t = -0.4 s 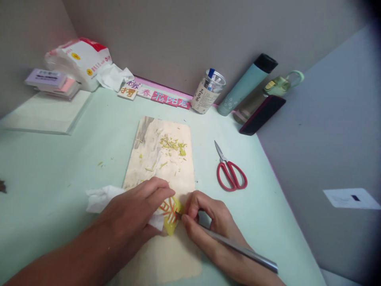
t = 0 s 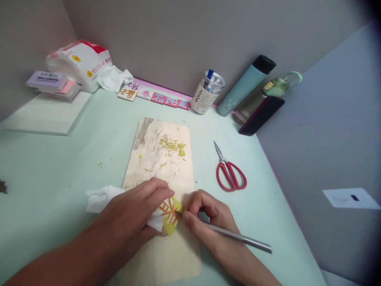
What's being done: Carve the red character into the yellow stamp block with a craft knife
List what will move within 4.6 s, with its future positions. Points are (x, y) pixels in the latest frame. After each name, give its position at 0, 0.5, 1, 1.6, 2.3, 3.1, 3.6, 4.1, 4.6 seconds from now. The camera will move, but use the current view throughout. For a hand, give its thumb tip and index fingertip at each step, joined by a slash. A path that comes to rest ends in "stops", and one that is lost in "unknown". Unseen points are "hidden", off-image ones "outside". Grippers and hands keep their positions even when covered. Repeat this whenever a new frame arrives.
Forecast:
silver craft knife: (224, 232) (225, 228) (223, 226) (194, 259) (217, 231) (224, 224) (231, 217) (222, 205) (217, 207)
crumpled white tissue: (110, 199) (110, 199) (111, 199) (112, 199) (111, 200) (91, 192) (100, 202) (103, 196) (101, 203)
left hand: (150, 218)/(174, 201) (153, 220)/(174, 201) (159, 221)/(175, 201) (160, 218)/(173, 208) (159, 222)/(172, 208) (154, 197)/(167, 189) (163, 221)/(163, 191) (147, 214)/(168, 198) (151, 224)/(168, 199)
right hand: (185, 214)/(196, 223) (185, 209)/(197, 218) (185, 208)/(196, 216) (182, 230)/(178, 251) (181, 216)/(194, 222) (186, 207)/(195, 213) (193, 203)/(198, 205) (192, 202)/(194, 210) (186, 206)/(196, 214)

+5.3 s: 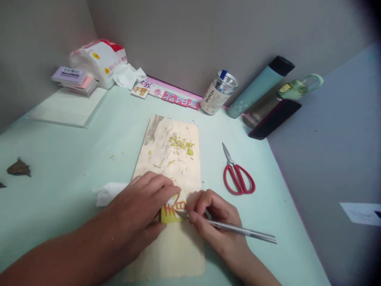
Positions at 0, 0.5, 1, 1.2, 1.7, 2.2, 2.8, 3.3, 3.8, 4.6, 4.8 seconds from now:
silver craft knife: (226, 226) (224, 227) (220, 230) (219, 231) (218, 230) (219, 231) (219, 238) (192, 252) (219, 255) (218, 233) (218, 232)
crumpled white tissue: (115, 193) (109, 190) (109, 190) (109, 190) (109, 189) (108, 189) (110, 188) (111, 188) (103, 180) (108, 184) (107, 185)
left hand: (160, 214)/(179, 205) (154, 209)/(176, 194) (156, 207)/(177, 195) (155, 207)/(177, 194) (157, 207)/(177, 195) (156, 206)/(177, 193) (159, 205)/(176, 195) (160, 208)/(169, 213) (157, 193)/(155, 205) (157, 205)/(174, 191) (156, 206)/(174, 190)
right hand: (189, 212)/(202, 222) (188, 212)/(200, 224) (185, 213)/(194, 224) (184, 213)/(192, 224) (184, 213)/(195, 223) (183, 217)/(195, 224) (183, 219)/(196, 231) (179, 235)/(178, 253) (184, 223)/(193, 242) (183, 213)/(193, 223) (183, 214)/(193, 225)

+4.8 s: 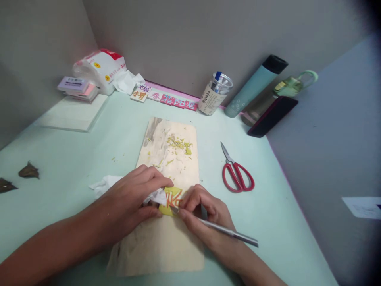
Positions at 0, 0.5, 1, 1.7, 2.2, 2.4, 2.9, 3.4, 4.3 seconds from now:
silver craft knife: (214, 226) (215, 228) (218, 231) (221, 239) (220, 237) (222, 234) (225, 246) (228, 225) (228, 234)
crumpled white tissue: (110, 184) (109, 185) (110, 185) (110, 185) (110, 186) (111, 186) (112, 186) (108, 191) (112, 191)
left hand: (156, 204)/(173, 188) (156, 204)/(172, 189) (158, 204)/(172, 189) (158, 204)/(171, 190) (164, 208)/(167, 186) (161, 202)/(173, 182) (162, 205)/(168, 190) (154, 213)/(162, 202) (156, 211)/(172, 203)
right hand: (181, 210)/(191, 220) (181, 215)/(192, 222) (184, 214)/(194, 225) (183, 214)/(195, 228) (186, 207)/(195, 223) (188, 205)/(198, 222) (188, 209)/(198, 226) (184, 207)/(196, 220) (190, 205)/(194, 218)

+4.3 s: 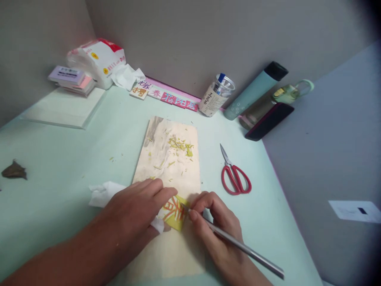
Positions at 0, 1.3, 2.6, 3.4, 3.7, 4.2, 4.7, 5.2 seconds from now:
silver craft knife: (232, 240) (229, 245) (198, 251) (227, 232) (224, 234) (207, 258) (209, 264) (208, 265)
left hand: (157, 215)/(173, 206) (153, 218)/(172, 206) (152, 217)/(174, 204) (159, 215)/(174, 204) (150, 216)/(176, 202) (145, 216)/(175, 200) stops
right hand: (193, 209)/(197, 223) (192, 213)/(199, 227) (188, 222)/(183, 238) (193, 212)/(199, 224) (191, 217)/(196, 227) (192, 227)/(182, 233) (190, 233)/(180, 229) (191, 230)/(181, 226)

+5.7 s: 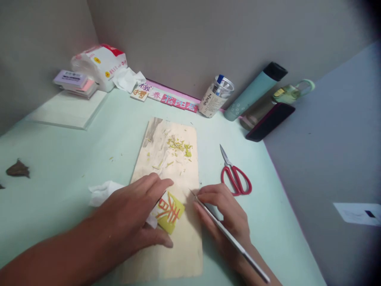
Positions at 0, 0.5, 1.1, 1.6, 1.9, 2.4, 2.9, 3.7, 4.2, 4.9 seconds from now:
yellow stamp block with red character: (170, 213) (168, 209) (168, 210) (168, 206) stops
silver craft knife: (229, 234) (227, 230) (225, 232) (227, 224) (222, 226) (218, 225) (216, 229) (213, 225) (205, 247) (187, 237)
crumpled white tissue: (109, 193) (110, 194) (110, 194) (112, 188) (109, 187) stops
left hand: (158, 226)/(173, 190) (154, 218)/(174, 203) (156, 218)/(172, 204) (153, 208)/(177, 189) (153, 207)/(173, 186) (155, 206)/(172, 184) stops
right hand: (199, 201)/(196, 204) (194, 215)/(200, 221) (192, 216)/(200, 230) (196, 215)/(205, 220) (192, 216)/(200, 223) (187, 216)/(196, 222) (186, 217)/(194, 226) (184, 217)/(194, 227) (184, 226)/(180, 238) (179, 249)/(178, 258)

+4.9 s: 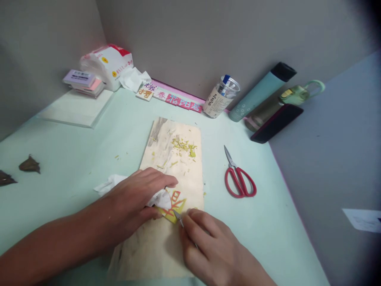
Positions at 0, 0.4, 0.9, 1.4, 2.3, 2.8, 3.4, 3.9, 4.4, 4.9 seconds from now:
yellow stamp block with red character: (173, 206) (175, 204) (176, 201) (176, 204) (171, 205) (163, 194) stops
silver craft knife: (190, 237) (192, 238) (197, 238) (226, 234) (230, 206) (212, 209) (198, 224) (194, 225) (190, 226) (187, 227)
crumpled white tissue: (114, 183) (114, 183) (116, 183) (115, 182) (116, 182) (103, 179) stops
left hand: (160, 204)/(175, 185) (160, 204)/(175, 185) (162, 201)/(175, 185) (159, 202)/(177, 185) (160, 214)/(181, 183) (152, 202)/(167, 177) (150, 203)/(160, 187) stops
right hand: (183, 248)/(181, 257) (182, 245)/(181, 257) (195, 227)/(187, 242) (192, 218)/(200, 227) (217, 206)/(208, 203) (208, 229)/(197, 203) (197, 224)/(185, 223) unknown

